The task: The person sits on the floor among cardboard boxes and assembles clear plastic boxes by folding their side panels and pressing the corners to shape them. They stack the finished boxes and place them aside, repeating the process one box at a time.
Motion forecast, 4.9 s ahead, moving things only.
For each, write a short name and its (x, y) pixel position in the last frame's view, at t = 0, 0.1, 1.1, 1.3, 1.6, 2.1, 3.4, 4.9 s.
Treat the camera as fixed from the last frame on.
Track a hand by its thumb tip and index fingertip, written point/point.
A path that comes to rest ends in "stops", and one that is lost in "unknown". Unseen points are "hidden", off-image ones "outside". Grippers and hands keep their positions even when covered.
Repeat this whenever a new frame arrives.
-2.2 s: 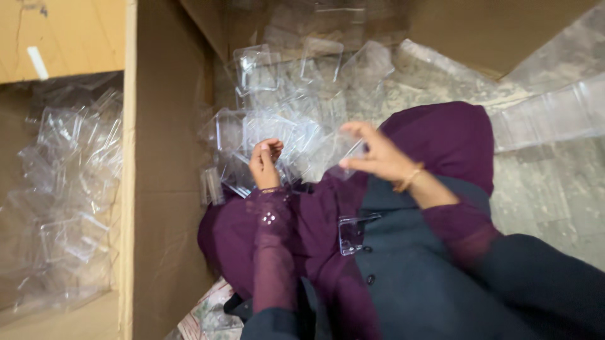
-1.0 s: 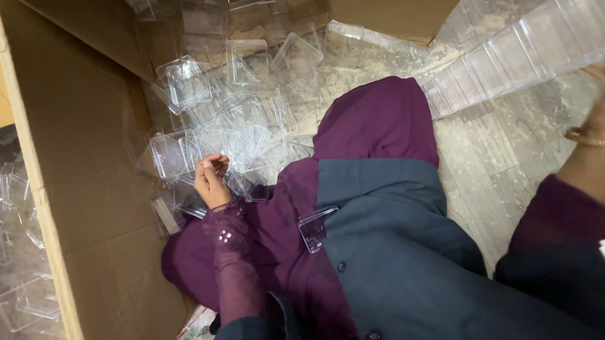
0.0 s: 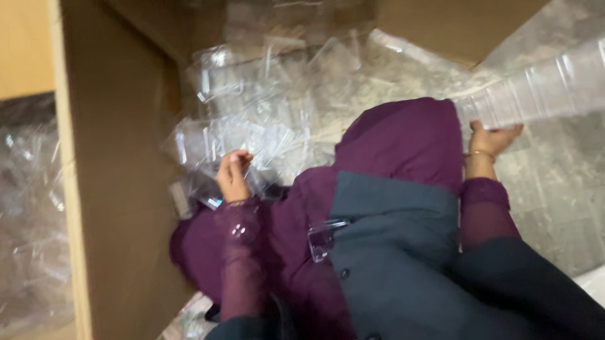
tall stack of clear plastic boxes: (539, 90) (557, 79) (552, 31) (540, 34) (540, 34) hidden hidden hidden
clear plastic box: hidden hidden hidden hidden (324, 127) (267, 140) (255, 136) (290, 151)
left hand: (233, 156)/(244, 154) (230, 160)/(240, 157) (234, 172)/(243, 169) (243, 165)/(253, 163) (252, 150)/(262, 148) (277, 146)/(243, 124) (271, 127)/(257, 107) (273, 144)/(286, 125)
right hand: (470, 113)/(532, 112) (475, 107)/(536, 106) (492, 65)/(514, 52) (473, 87)/(472, 82) (340, 115)/(336, 105) (293, 152)/(288, 142) (331, 102)/(332, 86) (309, 176)/(290, 119)

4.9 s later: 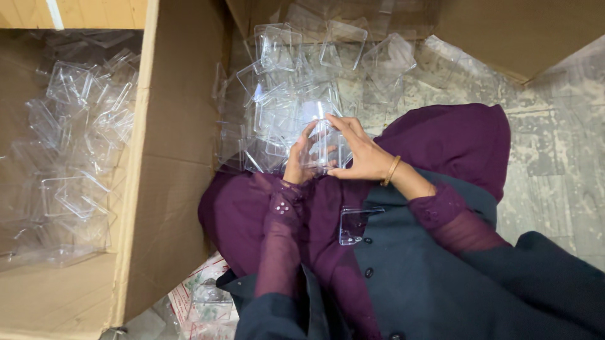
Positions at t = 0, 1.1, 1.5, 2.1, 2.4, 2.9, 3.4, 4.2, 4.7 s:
clear plastic box: (323, 144) (571, 104) (549, 133) (546, 151) stops
clear plastic box: hidden hidden hidden (436, 73) (308, 131) (283, 144) (285, 142) (312, 141) (312, 148)
left hand: (301, 138)/(315, 123) (266, 130)/(271, 115) (256, 133)/(262, 119) (260, 134)/(270, 117) (295, 144)/(282, 110) (255, 132)/(277, 109) (265, 128)/(285, 106) (289, 126)/(313, 117) (292, 127)/(314, 118)
right hand: (333, 174)/(327, 115) (538, 116)/outside (520, 116)/(552, 113) (431, 83)/(432, 79) (320, 147)/(322, 140) (360, 135)/(356, 124) (357, 136)/(357, 127) (329, 170)/(322, 102) (328, 177)/(312, 115)

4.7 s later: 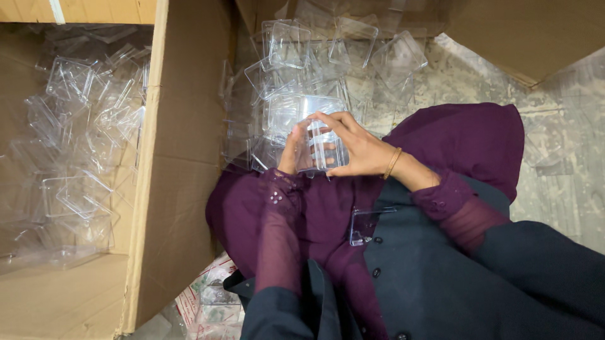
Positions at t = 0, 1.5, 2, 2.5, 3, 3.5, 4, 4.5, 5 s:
clear plastic box: (320, 146) (392, 113) (557, 139) (548, 138) (572, 139) stops
clear plastic box: (400, 56) (400, 56) (400, 56) (400, 56) (393, 60) (375, 96) (315, 121) (284, 139) (299, 139)
left hand: (294, 125)/(316, 115) (280, 133)/(296, 115) (244, 128)/(269, 116) (240, 130)/(268, 117) (245, 131)/(272, 117) (273, 128)/(291, 112) (307, 138)/(272, 102) (251, 131)/(273, 107) (274, 121)/(298, 107)
right hand: (331, 175)/(316, 112) (356, 147)/(368, 86) (522, 160)/(570, 116) (518, 159)/(564, 117) (382, 100)/(380, 78) (389, 95)/(390, 95) (331, 141)/(327, 135) (375, 131)/(376, 109) (380, 112)/(380, 95)

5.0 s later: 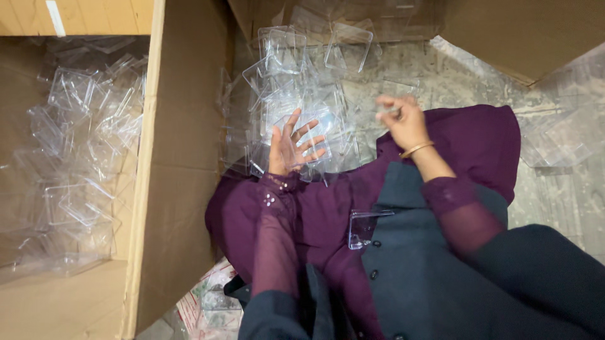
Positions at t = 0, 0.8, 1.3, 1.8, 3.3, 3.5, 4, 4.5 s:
clear plastic box: (297, 144) (320, 144) (319, 145) (321, 146) (339, 155) (342, 156) (337, 145) (362, 152)
left hand: (273, 126)/(297, 111) (292, 124)/(319, 119) (295, 127)/(317, 122) (296, 128)/(318, 125) (316, 138)/(329, 124) (320, 139)/(334, 123) (318, 128)/(327, 118) (339, 136)/(346, 122)
right hand: (378, 115)/(378, 97) (326, 173)/(317, 108) (324, 176)/(315, 113) (324, 176)/(314, 115) (332, 137)/(320, 129) (337, 137)/(324, 129) (351, 142)/(339, 132) (358, 163)/(350, 129)

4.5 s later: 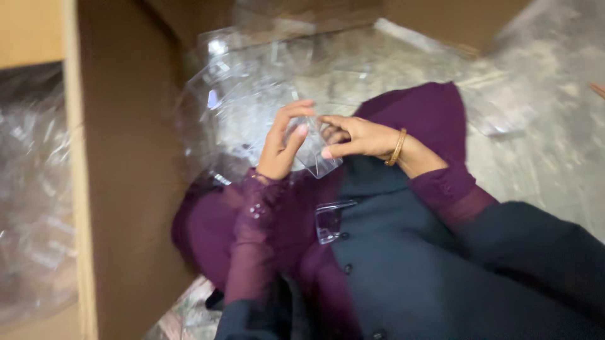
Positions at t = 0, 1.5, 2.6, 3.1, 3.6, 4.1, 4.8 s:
clear plastic box: (317, 148) (536, 98) stops
clear plastic box: hidden (346, 87) (270, 137) (285, 143) (287, 140) (292, 143) (557, 82)
left hand: (302, 132)/(307, 116) (245, 129)/(248, 121) (233, 131)/(244, 111) (250, 129)/(273, 116) (263, 124)/(283, 115) (264, 129)/(285, 120) (227, 125)/(231, 115)
right hand: (327, 156)/(315, 122) (346, 111)/(342, 100) (321, 103)/(320, 91) (298, 163)/(296, 124) (300, 168)/(281, 106) (302, 173)/(284, 111) (529, 111)/(593, 53)

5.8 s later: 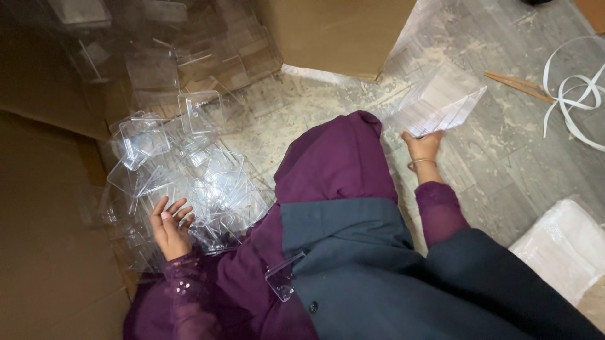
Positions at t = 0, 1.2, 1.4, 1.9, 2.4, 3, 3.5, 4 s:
large open cardboard box: (251, 36) (252, 21) (256, 24) (255, 30) (250, 35) (253, 37) (240, 19) (233, 30)
left hand: (164, 211)/(165, 197) (234, 219)/(220, 201) (235, 222)/(221, 205) (236, 227)/(223, 209) (237, 215)/(217, 194) (207, 182)/(185, 167) (40, 93)/(24, 86) (32, 120)/(24, 114)
right hand: (400, 129)/(432, 116) (435, 47)/(410, 39) (435, 37)/(419, 34) (435, 14)/(407, 4) (436, 27)/(413, 12) (395, 65)/(402, 52) (394, 69)/(408, 47) (380, 65)/(392, 58)

